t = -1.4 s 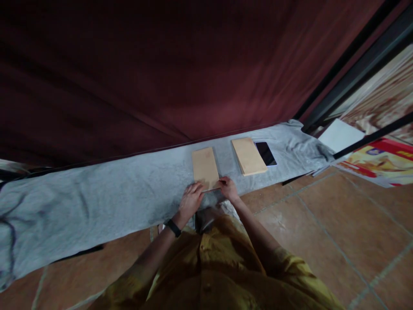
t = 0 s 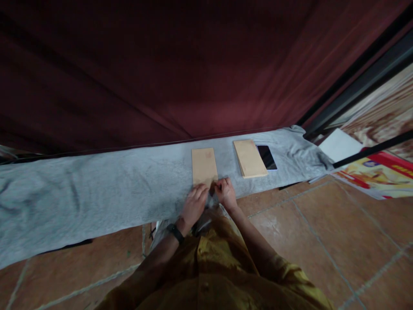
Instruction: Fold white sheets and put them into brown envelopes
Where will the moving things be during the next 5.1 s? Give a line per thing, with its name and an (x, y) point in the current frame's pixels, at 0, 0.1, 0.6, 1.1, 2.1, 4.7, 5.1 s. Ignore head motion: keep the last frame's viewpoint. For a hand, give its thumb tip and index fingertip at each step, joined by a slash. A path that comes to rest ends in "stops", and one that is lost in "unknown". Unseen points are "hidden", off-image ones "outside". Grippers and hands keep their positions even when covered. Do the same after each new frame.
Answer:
left hand: (204, 197)/(209, 189) (210, 203)/(213, 191) (206, 205)/(210, 191) (207, 206)/(201, 191) (203, 205)/(197, 192) (207, 188)/(201, 183) (212, 198)/(213, 189)
right hand: (217, 186)/(217, 186) (217, 186)/(216, 186) (203, 201)/(203, 188) (216, 197)/(215, 187) (214, 200)/(213, 188) stops

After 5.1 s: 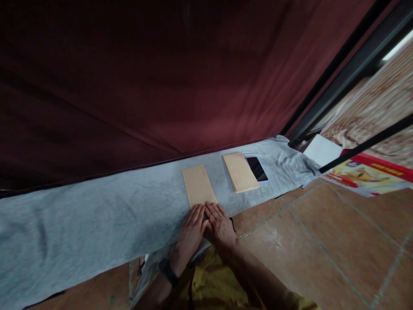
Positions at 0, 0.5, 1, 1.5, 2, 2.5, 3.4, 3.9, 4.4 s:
brown envelope: (199, 186) (200, 187) (197, 186) (201, 176) (203, 187) stops
left hand: (205, 221)/(205, 209) (198, 226)/(196, 214) (198, 221)/(200, 212) (198, 193)/(196, 198) (200, 208)/(200, 208) (199, 205)/(198, 205) (205, 227)/(202, 209) (203, 228)/(202, 209) (205, 232)/(201, 209)
right hand: (205, 223)/(203, 208) (217, 216)/(214, 204) (213, 198)/(209, 196) (196, 210)/(189, 203) (216, 211)/(213, 200) (208, 220)/(204, 206) (218, 218)/(214, 204) (206, 226)/(202, 211) (216, 219)/(212, 206)

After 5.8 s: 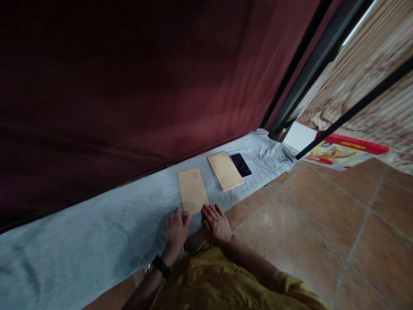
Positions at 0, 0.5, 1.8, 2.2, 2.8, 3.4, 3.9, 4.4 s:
brown envelope: (192, 190) (192, 189) (184, 191) (183, 194) (179, 190) (190, 186) (222, 169) (228, 170)
left hand: (188, 216)/(182, 211) (191, 210)/(186, 214) (192, 211)/(190, 213) (192, 214)/(192, 214) (193, 206)/(191, 204) (199, 210)/(198, 214) (213, 203)/(210, 202) (198, 218)/(196, 218)
right hand: (205, 222)/(201, 210) (204, 221)/(201, 210) (206, 202)/(204, 202) (201, 201)/(202, 209) (198, 211)/(191, 204) (203, 203)/(204, 209) (233, 183)/(236, 189) (235, 181)/(237, 187)

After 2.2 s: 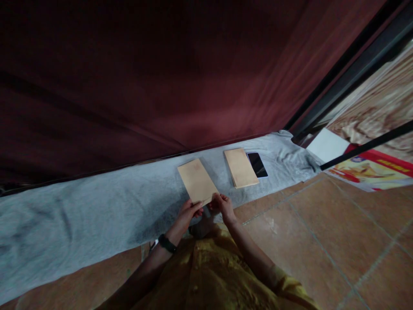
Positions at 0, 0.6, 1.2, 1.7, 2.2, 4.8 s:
brown envelope: (198, 182) (196, 177) (207, 176) (240, 165) (244, 167) (238, 178)
smartphone in a light purple case: (257, 164) (257, 164) (257, 164) (257, 164) (257, 164) (196, 212)
left hand: (204, 203)/(202, 202) (207, 195)/(205, 192) (211, 200)/(210, 203) (226, 196)/(223, 195) (209, 207)/(206, 207) (184, 216)/(195, 214)
right hand: (213, 192)/(213, 200) (210, 200)/(204, 192) (217, 194)/(216, 200) (249, 180)/(250, 187) (250, 179)/(251, 186) (205, 219)/(206, 223)

